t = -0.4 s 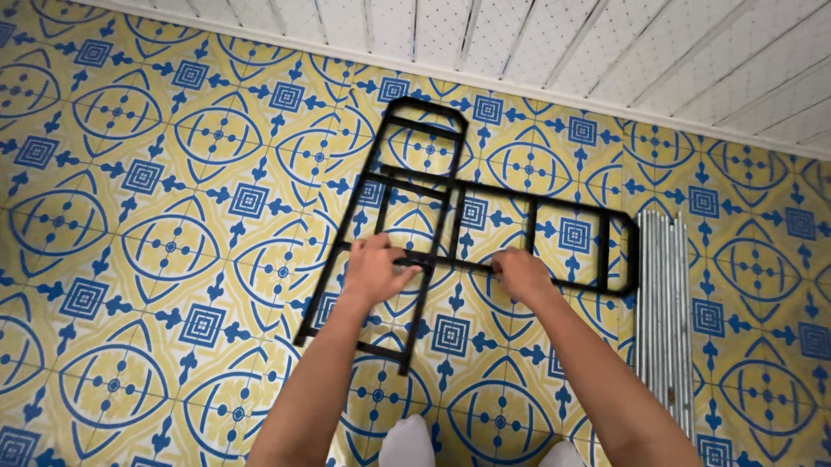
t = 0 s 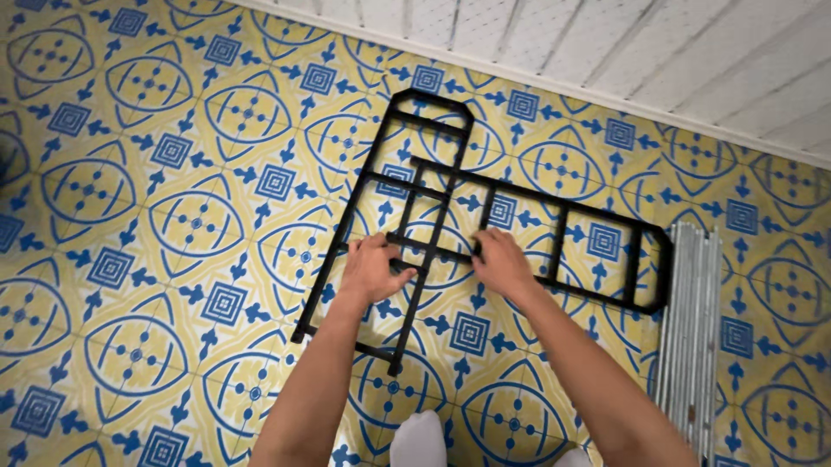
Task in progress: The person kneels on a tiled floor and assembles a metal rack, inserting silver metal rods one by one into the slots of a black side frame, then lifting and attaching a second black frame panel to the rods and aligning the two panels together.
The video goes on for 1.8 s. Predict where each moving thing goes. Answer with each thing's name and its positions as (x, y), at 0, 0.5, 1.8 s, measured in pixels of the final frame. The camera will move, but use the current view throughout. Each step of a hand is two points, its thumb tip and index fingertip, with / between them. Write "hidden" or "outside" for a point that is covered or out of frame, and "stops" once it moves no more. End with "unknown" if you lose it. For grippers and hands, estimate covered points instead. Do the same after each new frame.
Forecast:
black ladder-like side frame: (387, 231) (382, 228) (351, 220)
left hand: (414, 274)/(398, 259) (428, 278)/(413, 261) (393, 257)/(388, 232)
right hand: (475, 259)/(474, 237) (441, 253)/(438, 232) (541, 293)/(543, 280)

